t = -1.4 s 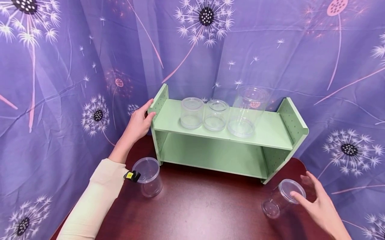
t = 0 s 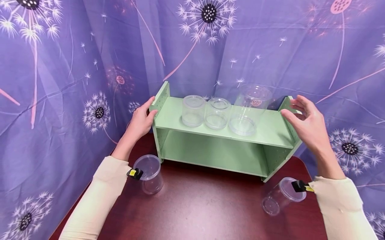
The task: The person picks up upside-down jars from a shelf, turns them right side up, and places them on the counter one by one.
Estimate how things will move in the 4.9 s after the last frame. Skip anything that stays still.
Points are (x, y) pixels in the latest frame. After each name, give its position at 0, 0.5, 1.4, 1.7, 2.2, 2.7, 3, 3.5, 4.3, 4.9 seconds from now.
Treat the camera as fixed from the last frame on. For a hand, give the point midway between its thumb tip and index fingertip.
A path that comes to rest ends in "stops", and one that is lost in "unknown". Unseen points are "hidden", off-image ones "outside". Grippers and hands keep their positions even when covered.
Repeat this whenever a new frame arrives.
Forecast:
tall clear plastic jar: (249, 111) (249, 111) (248, 110) (249, 110) (260, 113) (282, 115) (293, 121) (304, 133) (301, 155) (286, 163)
left hand: (157, 102) (157, 102) (157, 102) (157, 102) (157, 102) (157, 102) (156, 102) (157, 102) (155, 102) (150, 109)
right hand: (292, 103) (269, 97) (258, 95) (258, 96) (272, 95) (296, 100) (311, 107) (326, 122) (322, 145) (307, 154)

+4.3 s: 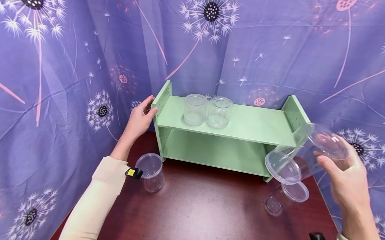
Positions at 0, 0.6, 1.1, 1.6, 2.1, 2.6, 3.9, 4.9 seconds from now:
tall clear plastic jar: (304, 155) (288, 163) (269, 172) (252, 180) (243, 183) (236, 184) (221, 184) (208, 179)
left hand: (157, 101) (152, 108) (171, 128) (195, 160) (200, 175) (206, 185) (207, 189) (191, 179)
right hand: (326, 145) (310, 154) (288, 167) (272, 176) (261, 177) (255, 178) (242, 179) (249, 175)

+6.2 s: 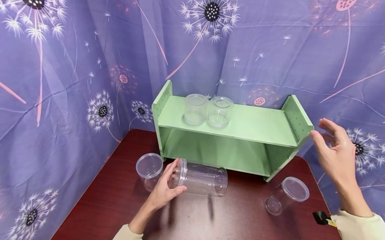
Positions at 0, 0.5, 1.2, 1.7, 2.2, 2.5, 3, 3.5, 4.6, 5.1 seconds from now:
tall clear plastic jar: (202, 179) (198, 178) (194, 176) (187, 172) (184, 177) (183, 179) stops
left hand: (184, 172) (184, 172) (187, 166) (186, 162) (186, 168) (186, 170) (187, 172) (186, 173) (181, 118) (188, 103)
right hand: (319, 125) (309, 119) stops

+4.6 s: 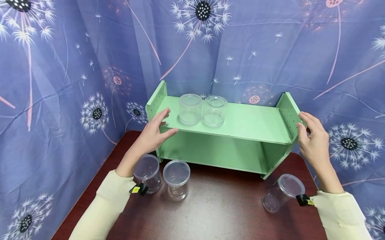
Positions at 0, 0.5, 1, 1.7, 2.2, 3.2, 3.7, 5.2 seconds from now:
short frosted plastic jar: (190, 109) (190, 109) (190, 109) (191, 110) (189, 110) (181, 123) (186, 142) (214, 176)
left hand: (175, 118) (181, 103) (187, 101) (191, 100) (191, 101) (182, 113) (187, 133) (213, 168)
right hand: (302, 117) (301, 117) (302, 117) (302, 118) (301, 117) (301, 116) (303, 116) (262, 180)

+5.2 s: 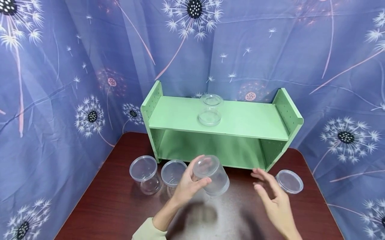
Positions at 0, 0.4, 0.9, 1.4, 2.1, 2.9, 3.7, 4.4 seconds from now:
short frosted plastic jar: (211, 175) (216, 178) (221, 183) (224, 185) (234, 183) (256, 174) (268, 167) (257, 174)
left hand: (210, 167) (213, 169) (217, 174) (218, 176) (212, 171) (165, 130) (139, 105) (148, 103)
right hand: (259, 178) (236, 189) (225, 190) (229, 191) (242, 185) (268, 175) (282, 167) (265, 171)

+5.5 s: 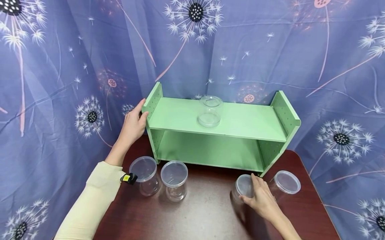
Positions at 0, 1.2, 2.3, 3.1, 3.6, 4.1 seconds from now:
right hand: (248, 185) (249, 191) (262, 130) (237, 109) (222, 106) (216, 104)

